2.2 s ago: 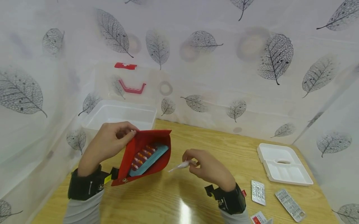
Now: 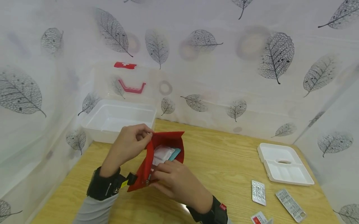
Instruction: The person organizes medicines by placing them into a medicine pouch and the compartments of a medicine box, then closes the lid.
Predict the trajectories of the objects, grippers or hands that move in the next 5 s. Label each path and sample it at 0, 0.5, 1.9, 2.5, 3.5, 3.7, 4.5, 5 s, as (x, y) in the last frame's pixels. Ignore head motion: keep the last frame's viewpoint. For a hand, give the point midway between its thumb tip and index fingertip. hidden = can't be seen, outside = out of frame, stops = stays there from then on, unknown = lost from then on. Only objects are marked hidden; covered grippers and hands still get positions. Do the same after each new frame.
red medicine pouch: (157, 156) (159, 156) (181, 146) (175, 158) (174, 149) (172, 146) (181, 150) (178, 154)
left hand: (152, 135) (154, 136) (168, 158) (158, 157) (137, 145) (138, 141) (159, 148) (176, 150)
right hand: (150, 186) (150, 181) (169, 160) (187, 150) (213, 143) (211, 143) (206, 143) (199, 145)

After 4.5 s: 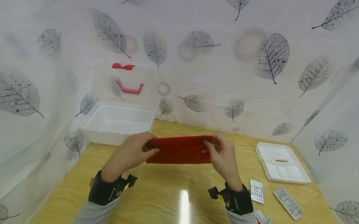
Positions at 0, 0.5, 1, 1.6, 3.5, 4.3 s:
red medicine pouch: (179, 150) (176, 154) (151, 144) (116, 114) hidden (127, 126)
left hand: (158, 148) (175, 150) (151, 140) (121, 106) unknown
right hand: (204, 143) (197, 145) (193, 144) (183, 143) (149, 144) (254, 161)

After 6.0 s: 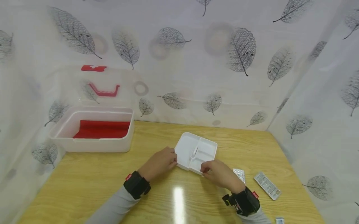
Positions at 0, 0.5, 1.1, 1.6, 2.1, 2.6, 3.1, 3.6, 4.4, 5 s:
white compartment tray: (195, 152) (178, 163) (175, 175) (173, 175) (176, 180) (175, 178) (174, 177) stops
small silver blister pack: (240, 176) (240, 176) (240, 176) (240, 176) (240, 176) (240, 176) (239, 178) (234, 174) (188, 185) (186, 191)
left hand: (175, 164) (161, 183) (155, 186) (147, 176) (155, 162) (157, 159) stops
right hand: (202, 175) (191, 187) (187, 201) (173, 206) (164, 207) (226, 167) (237, 175) (233, 166) (190, 178) (188, 183)

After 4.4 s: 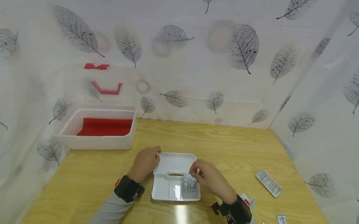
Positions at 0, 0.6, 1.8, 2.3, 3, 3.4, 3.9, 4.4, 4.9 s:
red and white sachets: (247, 202) (247, 202) (242, 202) (236, 202) (224, 195) (204, 184) (167, 184) (157, 189) (159, 191)
right hand: (192, 175) (191, 181) (238, 203) (232, 202) (219, 196) (203, 182) (167, 186) (158, 191) (159, 194)

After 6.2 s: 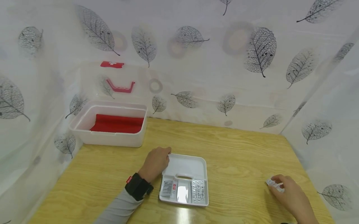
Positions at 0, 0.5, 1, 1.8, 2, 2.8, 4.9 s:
long silver blister pack: (275, 185) (278, 187) (271, 184) (204, 163) (192, 163) (185, 166) (185, 166)
right hand: (269, 183) (276, 184) (268, 184) (203, 166) (193, 166) (186, 167) unknown

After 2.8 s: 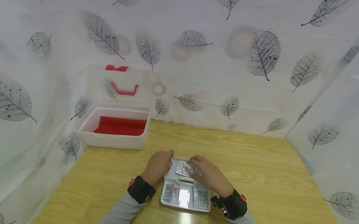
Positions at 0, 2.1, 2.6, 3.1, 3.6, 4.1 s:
blue and white bandage packet: hidden hidden hidden outside (227, 207) (201, 197)

